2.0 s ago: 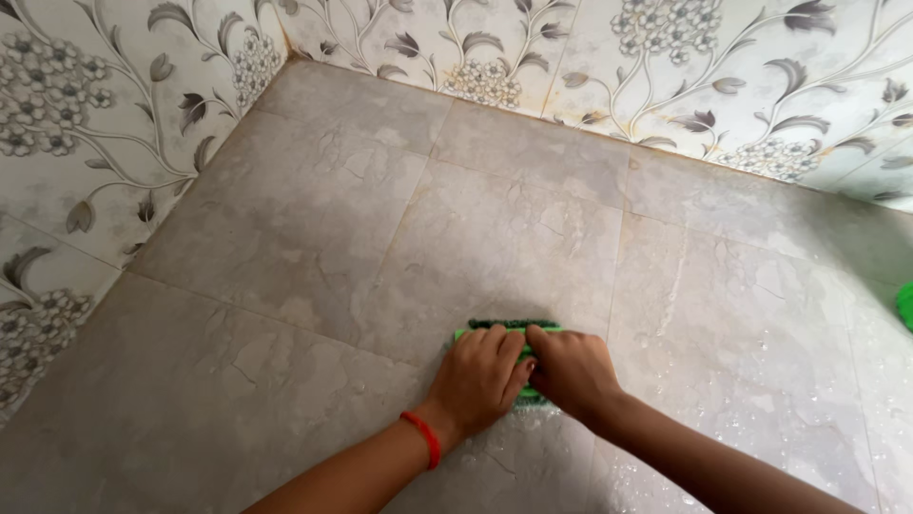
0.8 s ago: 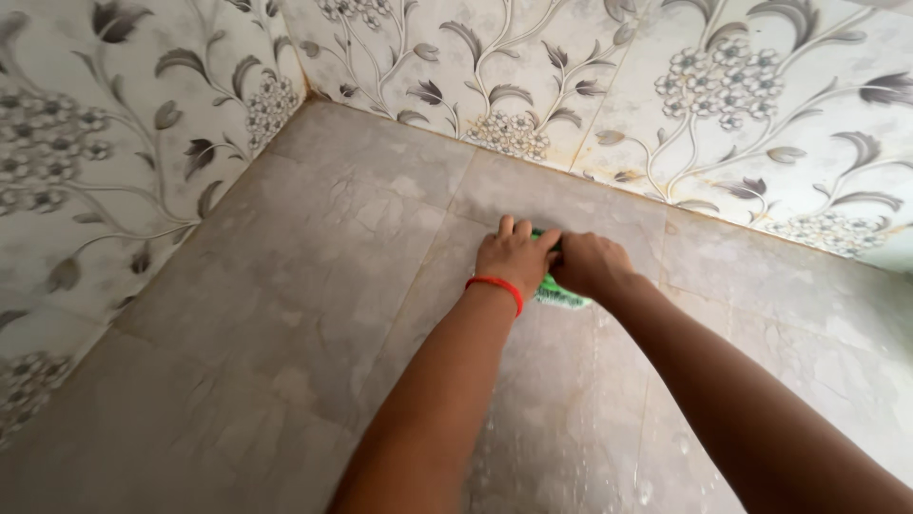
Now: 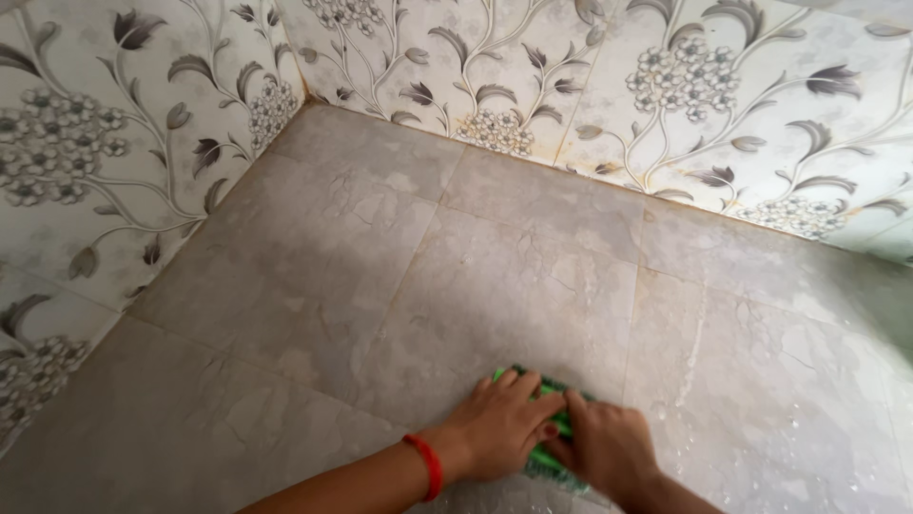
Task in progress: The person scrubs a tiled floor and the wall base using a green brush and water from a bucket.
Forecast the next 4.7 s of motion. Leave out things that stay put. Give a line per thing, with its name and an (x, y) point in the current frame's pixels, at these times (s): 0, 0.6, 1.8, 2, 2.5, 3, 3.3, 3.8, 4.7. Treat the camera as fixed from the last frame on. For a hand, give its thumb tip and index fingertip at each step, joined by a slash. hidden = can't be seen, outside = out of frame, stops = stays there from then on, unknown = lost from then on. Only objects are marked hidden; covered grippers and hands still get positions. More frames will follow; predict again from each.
green scrub brush: (545, 425) (562, 301) (500, 277) (505, 258) (514, 347) (531, 341) (520, 264) (529, 257) (530, 307)
left hand: (548, 428)/(555, 417) (572, 294)/(572, 284) (512, 275)/(513, 259) (515, 263)/(517, 246) (521, 355)/(526, 331) (543, 346)/(554, 308) (532, 264)/(539, 232) (537, 261)/(537, 236) (532, 333)/(544, 283)
right hand: (541, 436)/(563, 400) (577, 292)/(593, 293) (529, 286)/(520, 265) (532, 275)/(523, 246) (523, 351)/(542, 332) (544, 350)/(565, 308) (537, 277)/(550, 233) (543, 290)/(551, 238) (562, 329)/(559, 280)

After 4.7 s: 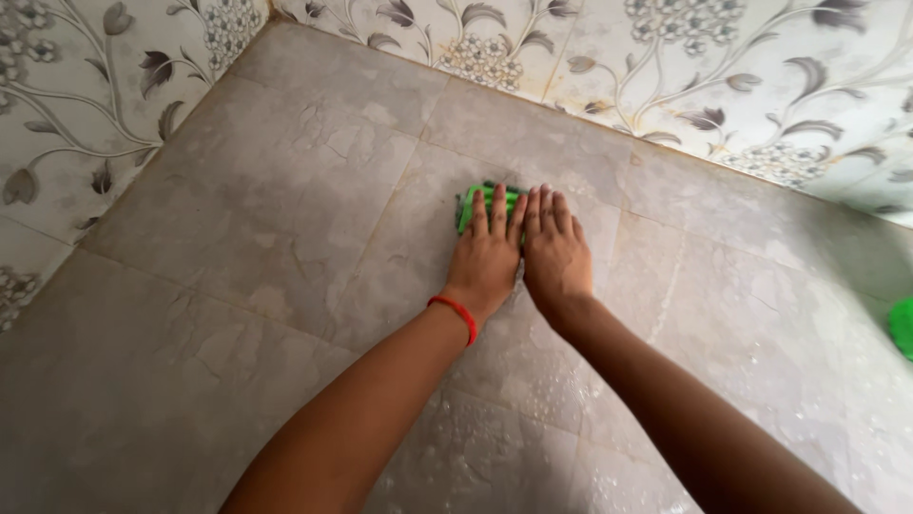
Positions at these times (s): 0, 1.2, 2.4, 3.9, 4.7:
green scrub brush: (505, 218) (496, 240) (393, 276) (299, 271) (207, 266)
left hand: (506, 245)/(520, 194) (483, 219)/(483, 226) (389, 246)/(390, 245) (318, 272)/(291, 276) (194, 260)/(197, 266)
right hand: (535, 241)/(535, 191) (531, 235)/(513, 229) (408, 266)/(397, 239) (344, 249)/(274, 235) (236, 264)/(191, 247)

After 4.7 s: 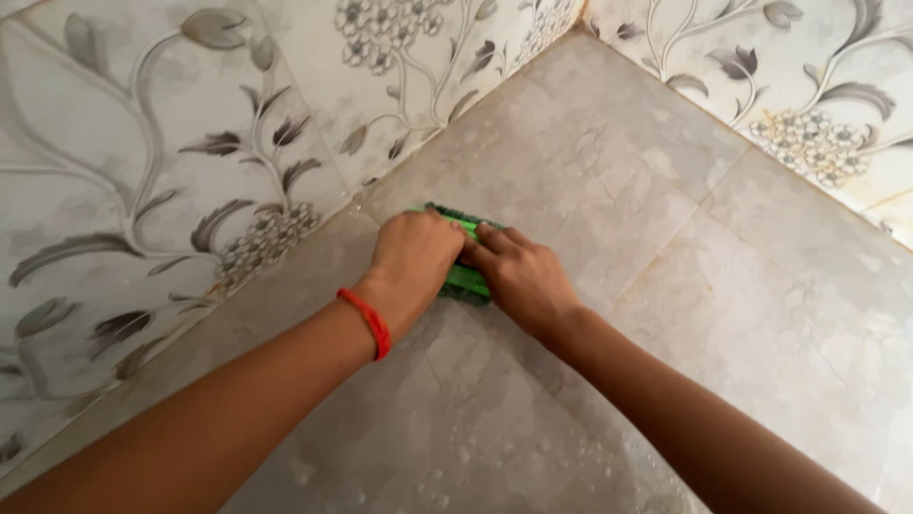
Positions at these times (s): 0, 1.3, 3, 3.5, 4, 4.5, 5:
green scrub brush: (456, 254) (573, 135) (574, 81) (501, 116) (415, 225) (559, 87) (585, 46)
left hand: (443, 240)/(439, 245) (583, 93)/(571, 95) (562, 48)/(571, 27) (494, 98)/(502, 75) (375, 205)/(404, 167) (546, 60)/(570, 23) (570, 27)/outside
right hand: (489, 266)/(460, 235) (603, 141)/(590, 113) (608, 72)/(590, 50) (525, 123)/(513, 103) (449, 239)/(411, 203) (600, 80)/(578, 57) (622, 43)/(603, 14)

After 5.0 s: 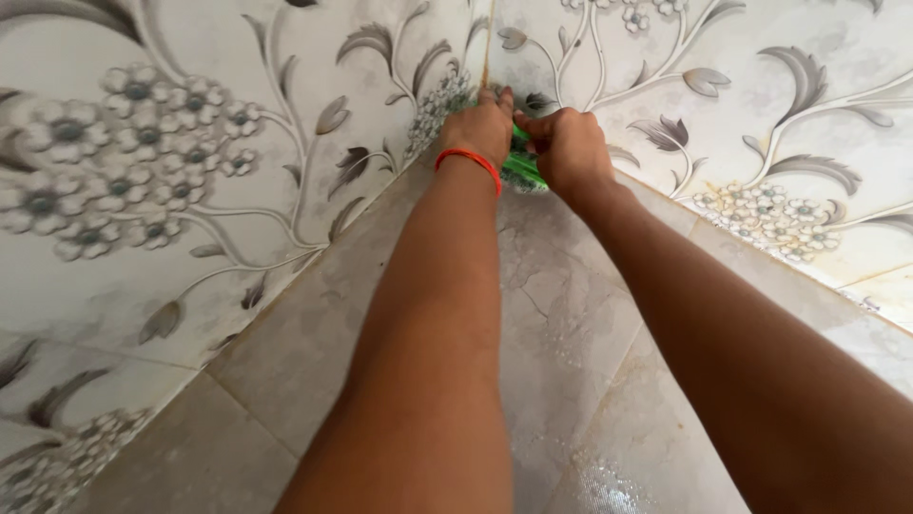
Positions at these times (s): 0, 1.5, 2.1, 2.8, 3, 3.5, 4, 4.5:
green scrub brush: (506, 146) (451, 206) (535, 141) (379, 340) (362, 383) (562, 197) (590, 187) (525, 306)
left hand: (490, 127)/(502, 92) (480, 213)/(451, 150) (562, 141)/(537, 93) (410, 359)/(384, 298) (391, 400)/(379, 333) (597, 197)/(594, 164) (618, 192)/(616, 165) (565, 328)/(555, 281)
right hand: (542, 145)/(518, 117) (492, 216)/(471, 193) (575, 139)/(557, 116) (421, 364)/(390, 333) (408, 414)/(367, 380) (617, 217)/(595, 191) (633, 196)/(622, 176) (567, 339)/(551, 308)

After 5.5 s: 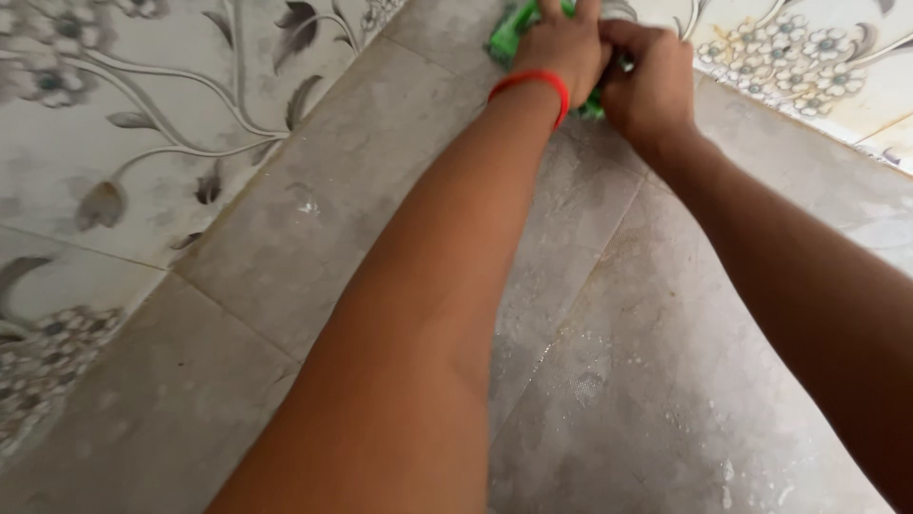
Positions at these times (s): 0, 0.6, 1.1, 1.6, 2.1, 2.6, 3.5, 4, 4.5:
green scrub brush: (553, 57) (509, 137) (420, 311) (368, 258) (307, 257) (483, 381) (338, 270) (554, 378) (316, 223)
left hand: (605, 43)/outside (550, 150)/(541, 102) (473, 359)/(443, 293) (435, 294)/(390, 231) (376, 257)/(329, 214) (562, 413)/(515, 362) (402, 281)/(355, 230) (633, 411)/(587, 370) (382, 241)/(329, 190)
right hand: (606, 47)/(589, 29) (555, 155)/(539, 123) (494, 383)/(452, 330) (454, 311)/(402, 274) (376, 276)/(317, 240) (567, 426)/(524, 399) (410, 302)/(357, 274) (637, 431)/(597, 398) (369, 244)/(342, 232)

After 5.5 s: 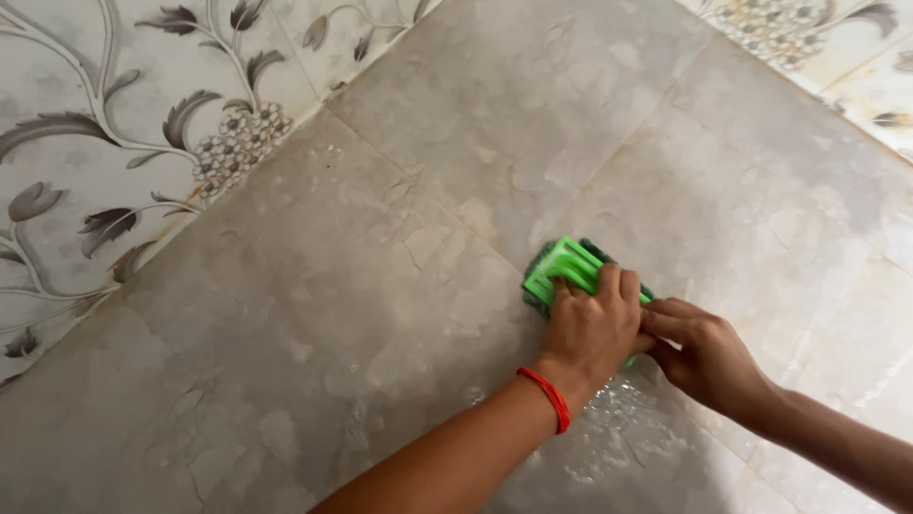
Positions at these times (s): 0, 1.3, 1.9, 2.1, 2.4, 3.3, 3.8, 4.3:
green scrub brush: (588, 297) (573, 323) (404, 143) (381, 139) (477, 224) (389, 163) (455, 198) (542, 281)
left hand: (649, 328)/(613, 288) (636, 360)/(606, 327) (451, 158)/(422, 119) (426, 140)/(392, 114) (523, 244)/(495, 207) (423, 169)/(396, 141) (488, 214)/(465, 183) (587, 314)/(558, 271)
right hand: (643, 344)/(626, 327) (634, 379)/(613, 356) (459, 170)/(436, 152) (436, 156)/(408, 141) (535, 253)/(508, 237) (436, 185)/(412, 167) (491, 225)/(478, 216) (589, 318)/(562, 291)

